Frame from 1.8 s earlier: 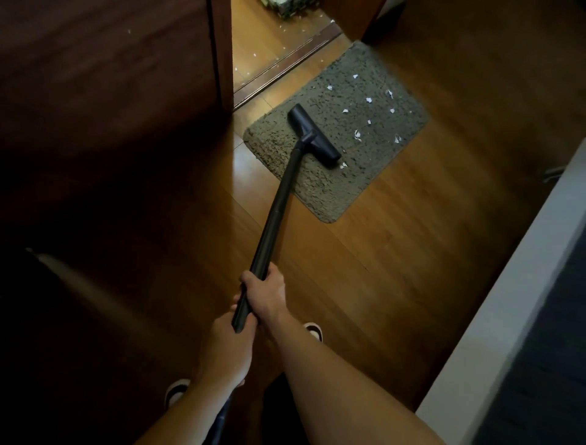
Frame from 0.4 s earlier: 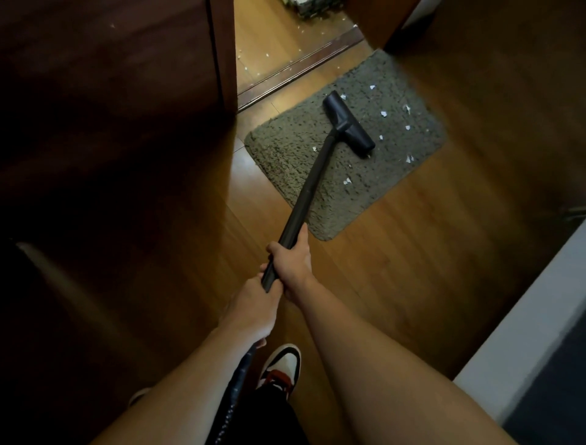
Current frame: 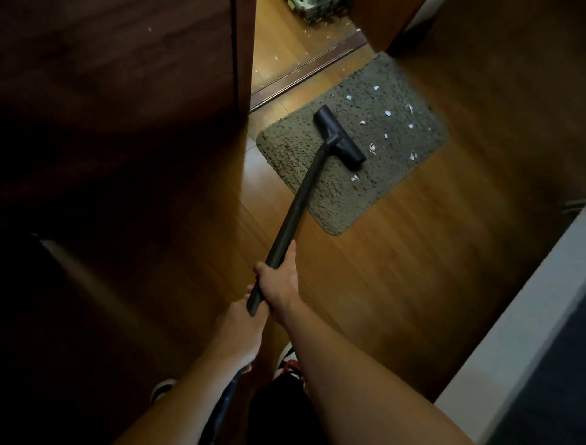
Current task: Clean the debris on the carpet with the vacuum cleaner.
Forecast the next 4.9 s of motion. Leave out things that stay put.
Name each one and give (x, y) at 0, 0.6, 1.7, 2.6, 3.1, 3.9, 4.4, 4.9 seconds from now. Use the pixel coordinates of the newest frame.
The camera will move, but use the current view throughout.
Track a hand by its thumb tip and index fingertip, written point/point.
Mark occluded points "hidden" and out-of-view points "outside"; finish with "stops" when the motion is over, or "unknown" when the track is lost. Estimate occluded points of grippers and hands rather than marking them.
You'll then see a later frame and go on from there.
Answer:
black vacuum wand with floor nozzle: (297, 209) (258, 271) (370, 214) (279, 285) (341, 234) (356, 204) (284, 222) (306, 206)
left hand: (261, 296)/(265, 313) (201, 373)/(206, 380) (334, 296)/(330, 307) (222, 388)/(224, 404) (305, 318)/(304, 333) (321, 288)/(321, 308) (232, 310)/(233, 333) (266, 296)/(258, 305)
right hand: (255, 266)/(293, 238) (207, 329)/(253, 299) (326, 262)/(353, 245) (225, 342)/(272, 309) (299, 281)/(330, 260) (310, 255)/(342, 234) (233, 272)/(279, 249) (260, 259)/(297, 238)

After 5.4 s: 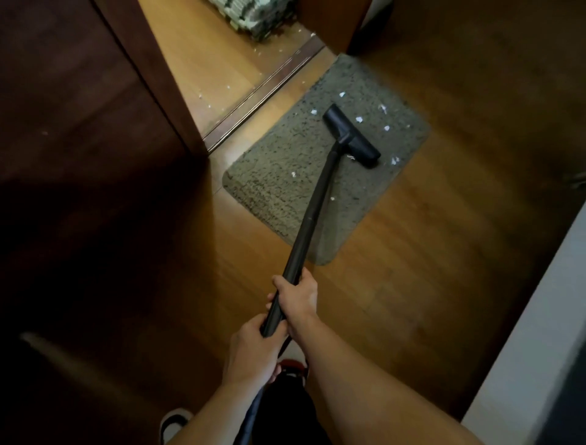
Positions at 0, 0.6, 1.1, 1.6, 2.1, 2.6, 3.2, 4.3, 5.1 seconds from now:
black vacuum wand with floor nozzle: (310, 218) (304, 232) (248, 294) (281, 260) (334, 214) (326, 223) (240, 283) (370, 202) (297, 252)
left hand: (283, 318)/(284, 337) (269, 335)/(270, 355) (192, 411)/(191, 441) (240, 370)/(237, 396) (311, 308)/(311, 330) (297, 319)/(296, 341) (187, 395)/(187, 428) (344, 277)/(337, 298) (253, 354)/(247, 379)
right hand: (275, 279)/(288, 268) (266, 293)/(278, 283) (201, 359)/(220, 341) (240, 319)/(253, 311) (299, 269)/(311, 261) (289, 279)/(300, 272) (199, 344)/(220, 326) (331, 247)/(338, 245) (252, 304)/(265, 299)

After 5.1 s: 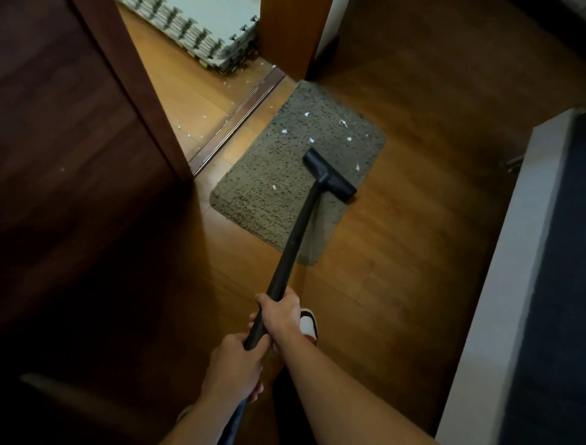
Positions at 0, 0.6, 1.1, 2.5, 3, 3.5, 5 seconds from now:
black vacuum wand with floor nozzle: (292, 246) (313, 245) (363, 202) (270, 235) (305, 179) (307, 181) (273, 163)
left hand: (268, 333)/(266, 356) (294, 323)/(293, 347) (352, 267)/(348, 287) (254, 316)/(256, 339) (301, 244)/(305, 261) (302, 243)/(304, 261) (268, 227)/(272, 242)
right hand: (259, 296)/(269, 292) (282, 288)/(289, 287) (333, 243)/(339, 243) (245, 284)/(255, 278) (284, 224)/(291, 221) (285, 224)/(293, 222) (253, 211)/(261, 208)

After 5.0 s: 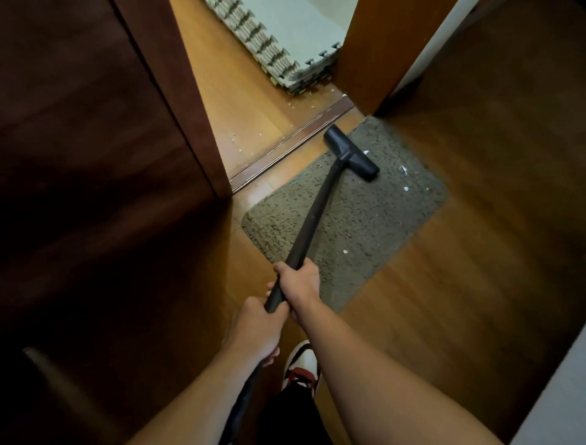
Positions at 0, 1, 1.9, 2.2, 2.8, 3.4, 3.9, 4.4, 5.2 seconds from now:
black vacuum wand with floor nozzle: (311, 223) (276, 281) (372, 244) (405, 227) (359, 260) (328, 281) (386, 235) (403, 224) (345, 273)
left hand: (285, 302)/(285, 322) (235, 379)/(231, 409) (339, 316)/(332, 337) (373, 289)/(367, 309) (322, 338)/(313, 364) (289, 365)/(283, 393) (361, 304)/(357, 326) (378, 288)/(374, 309) (315, 354)/(310, 384)
right hand: (277, 267)/(286, 265) (238, 331)/(251, 329) (332, 280)/(340, 279) (361, 261)/(368, 261) (316, 297)/(325, 297) (286, 320)/(298, 316) (349, 271)/(355, 270) (365, 259)/(371, 260) (307, 309)/(316, 307)

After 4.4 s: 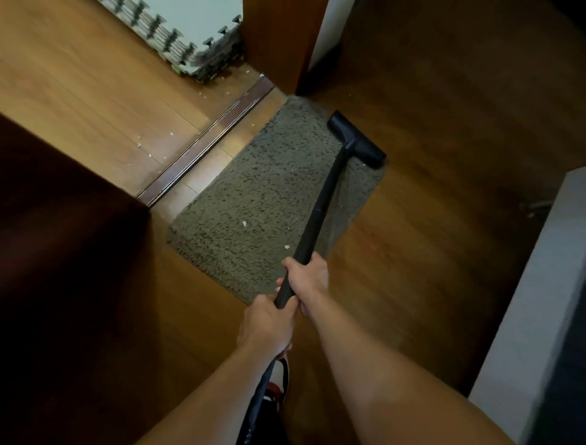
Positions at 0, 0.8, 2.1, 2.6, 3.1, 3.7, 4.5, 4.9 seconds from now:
black vacuum wand with floor nozzle: (317, 217) (248, 291) (315, 197) (249, 283) (194, 368) outside outside (253, 392)
left hand: (294, 296)/(291, 321) (216, 397)/(211, 434) (297, 280)/(292, 306) (220, 394)/(214, 429) outside outside outside outside
right hand: (285, 262)/(294, 260) (216, 337)/(230, 330) (282, 247)/(293, 244) (219, 332)/(234, 323) (154, 429)/(177, 408) outside outside (222, 443)/(236, 427)

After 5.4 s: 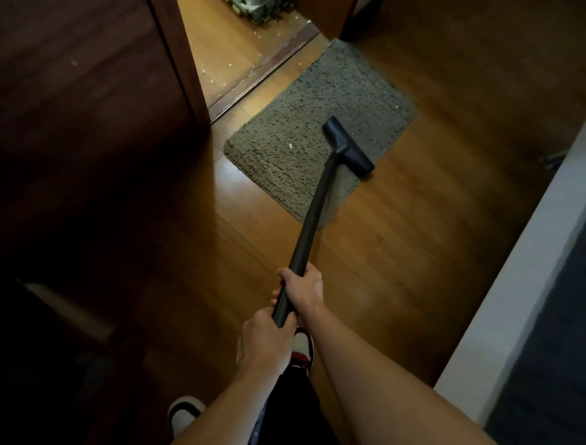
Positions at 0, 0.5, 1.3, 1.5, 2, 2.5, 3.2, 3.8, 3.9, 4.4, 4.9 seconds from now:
black vacuum wand with floor nozzle: (309, 225) (246, 281) (254, 227) (287, 198) (282, 214) (217, 280) (275, 210) (305, 179) (300, 186) (250, 276) (214, 305)
left hand: (294, 308)/(291, 324) (216, 405)/(215, 414) (250, 333)/(250, 351) (287, 289)/(286, 305) (280, 309)/(278, 327) (196, 407)/(189, 434) (270, 306)/(271, 325) (305, 263)/(306, 277) (298, 273)/(299, 290) (245, 387)/(243, 408) outside
right hand: (282, 271)/(289, 269) (212, 342)/(223, 337) (232, 289)/(241, 285) (268, 251)/(274, 248) (262, 268)/(269, 264) (186, 342)/(199, 331) (252, 265)/(258, 263) (285, 229)/(291, 227) (278, 238)/(285, 235) (228, 332)/(237, 326) (188, 366)/(209, 362)

